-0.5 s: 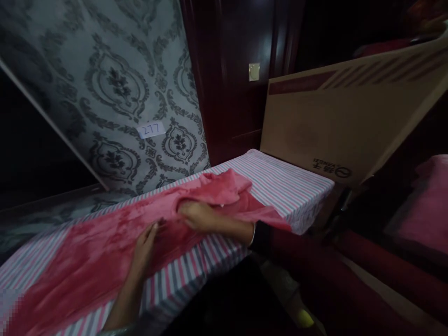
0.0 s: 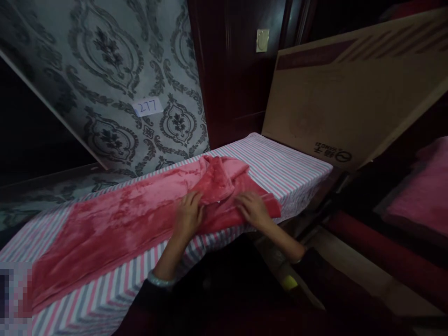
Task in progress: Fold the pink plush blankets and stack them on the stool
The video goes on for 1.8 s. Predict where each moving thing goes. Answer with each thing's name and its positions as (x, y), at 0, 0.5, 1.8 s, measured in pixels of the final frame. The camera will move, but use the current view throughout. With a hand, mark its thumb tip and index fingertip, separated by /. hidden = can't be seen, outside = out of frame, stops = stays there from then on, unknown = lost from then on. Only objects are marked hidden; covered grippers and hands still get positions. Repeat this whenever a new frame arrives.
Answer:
left hand: (201, 205)/(203, 195) (213, 190)/(217, 189) (184, 219)/(187, 204)
right hand: (239, 205)/(232, 200) (272, 199)/(265, 198) (232, 159)/(227, 160)

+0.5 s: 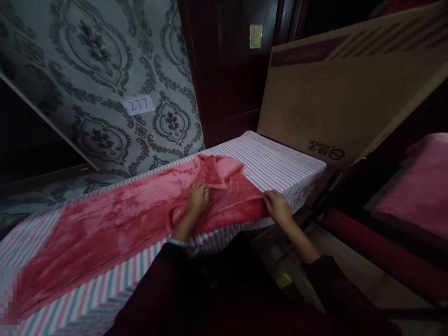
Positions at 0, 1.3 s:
left hand: (207, 190)/(211, 190) (177, 220)/(181, 206)
right hand: (265, 198)/(259, 197) (224, 159)/(219, 161)

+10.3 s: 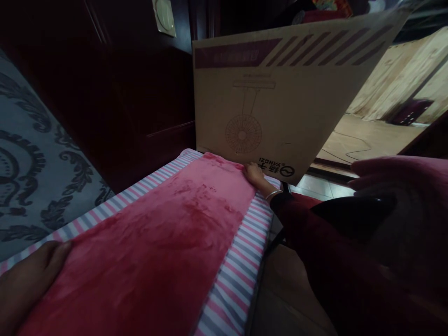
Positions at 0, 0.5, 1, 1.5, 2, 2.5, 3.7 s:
pink plush blanket: (143, 257) (146, 255) (144, 262) (164, 266) (176, 258) (172, 259) (136, 253)
right hand: (244, 170)/(244, 169) (246, 164)/(245, 164) (244, 167)/(244, 167) (243, 168)/(244, 169) (246, 163)/(245, 163) (246, 165)/(244, 165) (211, 154)/(207, 154)

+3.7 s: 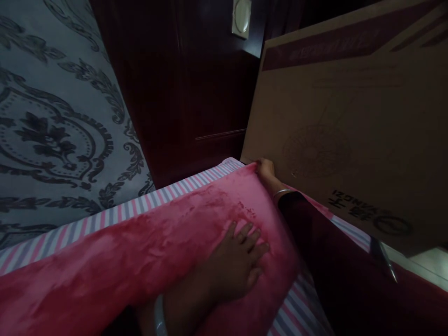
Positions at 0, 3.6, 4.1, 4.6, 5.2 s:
pink plush blanket: (158, 257) outside outside (106, 331) outside

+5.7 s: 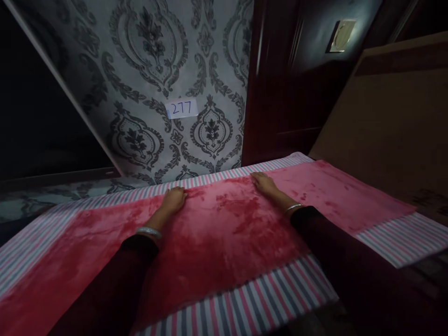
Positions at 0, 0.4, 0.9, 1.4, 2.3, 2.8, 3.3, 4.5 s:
pink plush blanket: (221, 229) (220, 234) (218, 233) (220, 222) (226, 251) stops
left hand: (185, 194)/(184, 194) (179, 190)/(180, 192) (181, 188)/(180, 191) (182, 185)/(180, 188) (193, 256)/(197, 232) (154, 285)/(157, 258) (163, 317)/(167, 287) outside/(78, 326)
right hand: (254, 180)/(250, 175) (252, 175)/(250, 176) (251, 174)/(249, 170) (259, 177)/(259, 169) (249, 233)/(246, 216) (251, 236)/(247, 218) (235, 264)/(232, 242) (212, 308)/(201, 282)

